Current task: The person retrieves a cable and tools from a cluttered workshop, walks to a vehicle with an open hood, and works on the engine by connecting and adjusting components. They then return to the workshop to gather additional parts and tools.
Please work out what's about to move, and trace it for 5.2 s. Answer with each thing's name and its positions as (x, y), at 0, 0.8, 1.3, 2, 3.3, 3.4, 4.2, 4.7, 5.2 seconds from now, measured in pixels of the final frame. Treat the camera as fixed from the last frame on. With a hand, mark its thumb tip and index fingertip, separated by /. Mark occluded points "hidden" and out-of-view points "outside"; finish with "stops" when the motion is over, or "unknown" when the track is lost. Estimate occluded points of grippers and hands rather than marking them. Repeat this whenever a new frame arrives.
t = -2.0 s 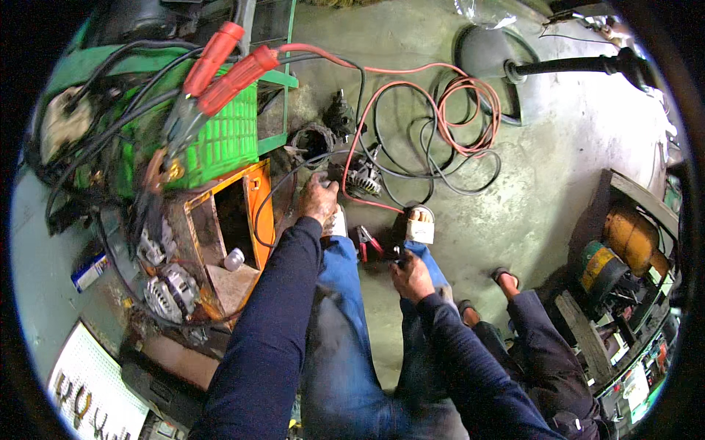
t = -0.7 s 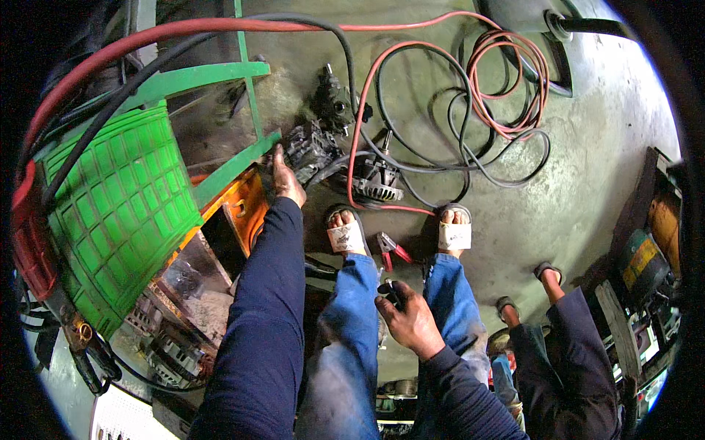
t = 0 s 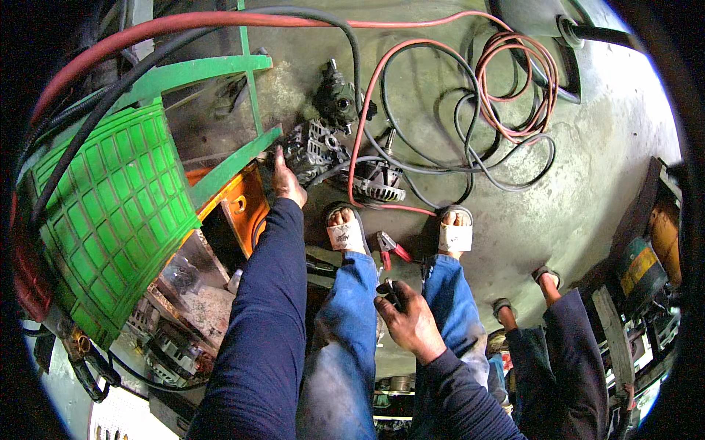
dark metal alternator housing: (313, 151) (306, 158) (303, 162) (304, 160) (315, 175) stops
small dark metal part: (390, 293) (393, 292) (358, 164) (342, 185) (529, 249) (531, 259) hidden hidden hidden
left hand: (275, 149)/(284, 158) (270, 166)/(280, 157) (278, 172)/(286, 162) (303, 160)/(293, 166) (397, 399)/(388, 380) (395, 405)/(387, 385) (415, 399)/(418, 396) (400, 400)/(406, 393) (380, 402)/(381, 391)
right hand: (377, 300)/(385, 290) (384, 298)/(389, 292) (339, 168)/(361, 158) (331, 202)/(343, 176) (527, 263)/(516, 249) (531, 269)/(519, 262) (423, 375)/(417, 362) (386, 401)/(393, 388) (341, 379)/(357, 353)

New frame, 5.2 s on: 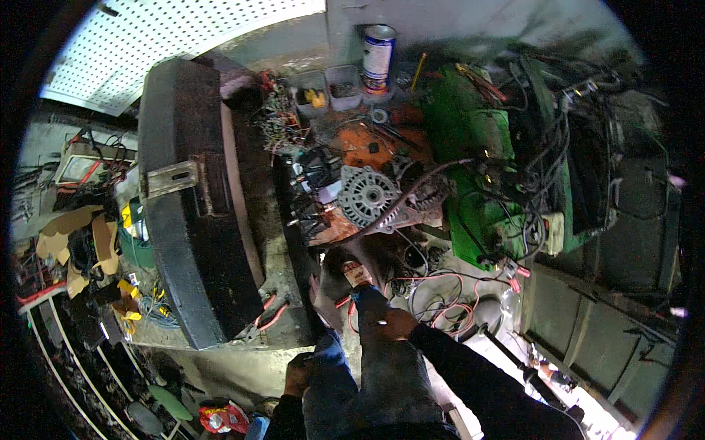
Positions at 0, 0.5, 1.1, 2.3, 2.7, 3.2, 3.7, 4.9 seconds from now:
left hand: (312, 361)/(311, 355) (310, 375)/(311, 372) (324, 364)/(323, 359) (280, 267)/(260, 258) (283, 280)/(263, 272) (272, 274)/(250, 269) (277, 271)/(255, 265) (298, 281)/(279, 271)
right hand: (372, 328)/(381, 324) (374, 321)/(382, 315) (368, 321)/(369, 308) (366, 152)/(367, 145) (358, 144)/(355, 126) (351, 128)/(353, 111) (340, 114)/(341, 112) (341, 116)/(344, 117)

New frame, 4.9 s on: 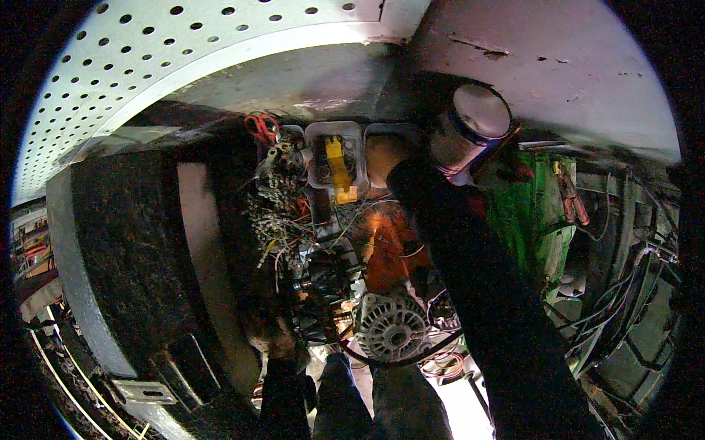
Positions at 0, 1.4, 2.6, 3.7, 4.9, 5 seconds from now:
left hand: (293, 325)/(274, 314) (285, 320)/(267, 307) (278, 333)/(263, 322) (274, 334)/(255, 324) (265, 323)/(238, 317) (266, 323)/(239, 316)
right hand: (372, 156)/(374, 156) (380, 180)/(371, 163) (390, 222)/(398, 213) (387, 226)/(390, 210) (371, 208)/(374, 187) (362, 190)/(363, 181)

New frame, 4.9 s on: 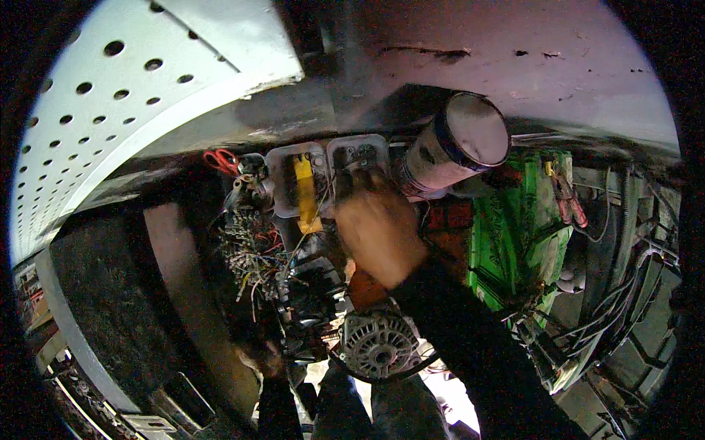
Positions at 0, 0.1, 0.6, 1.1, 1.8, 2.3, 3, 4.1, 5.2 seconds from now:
left hand: (264, 334)/(237, 331) (264, 334)/(237, 330) (281, 342)/(260, 331) (275, 337)/(252, 328) (272, 321)/(243, 320) (279, 323)/(251, 323) (309, 343)/(291, 326) (311, 339)/(292, 323) (289, 326)/(274, 315)
right hand: (348, 223)/(349, 201) (338, 205)/(340, 194) (352, 239)/(351, 213) (364, 302)/(362, 264) (368, 306)/(366, 274) (357, 163)/(357, 155) (362, 152)/(361, 149) (363, 149)/(369, 146) (367, 150)/(372, 143)

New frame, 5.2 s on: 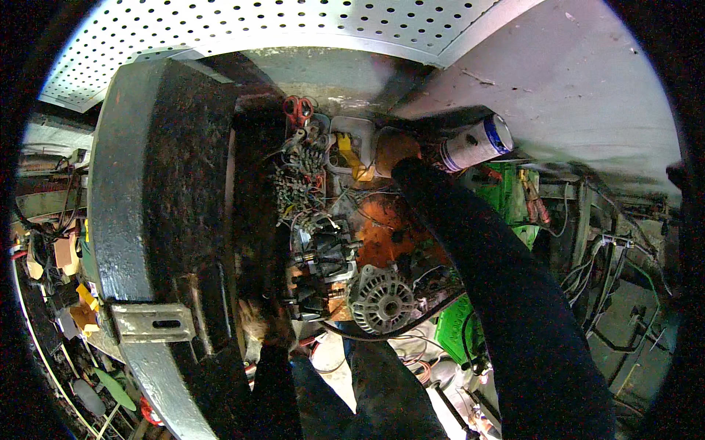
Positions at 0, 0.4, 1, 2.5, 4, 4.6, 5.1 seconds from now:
left hand: (272, 306)/(258, 293) (274, 303)/(259, 292) (277, 301)/(264, 291) (283, 302)/(271, 300) (285, 330)/(270, 309) (285, 328)/(272, 313) (287, 322)/(274, 307)
right hand: (384, 153)/(387, 150) (384, 145)/(388, 139) (385, 142)/(387, 139) (394, 142)/(397, 139) (402, 166)/(405, 158) (385, 171)/(388, 161) (376, 149)/(378, 145)

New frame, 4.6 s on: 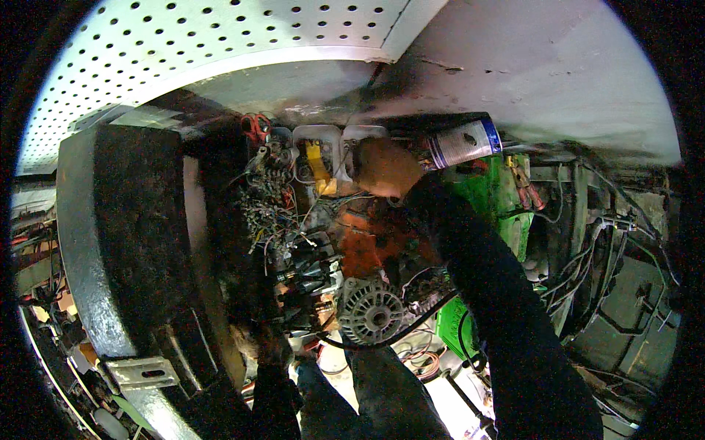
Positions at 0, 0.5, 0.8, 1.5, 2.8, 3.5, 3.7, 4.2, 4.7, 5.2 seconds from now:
small dark metal part: hidden hidden hidden hidden (280, 417) outside outside outside hidden hidden
left hand: (286, 337)/(271, 324) (287, 331)/(272, 319) (287, 330)/(274, 318) (278, 324)/(265, 312) (286, 423)/(280, 413) outside outside (174, 438)/(177, 437) (185, 421)/(188, 422) (159, 422)/(163, 421)
right hand: (360, 174)/(362, 163) (351, 150)/(353, 145) (358, 154)/(359, 148) (352, 219)/(366, 215) outside outside outside (145, 404)/(141, 392) (130, 398)/(128, 387) (129, 398)/(130, 391)

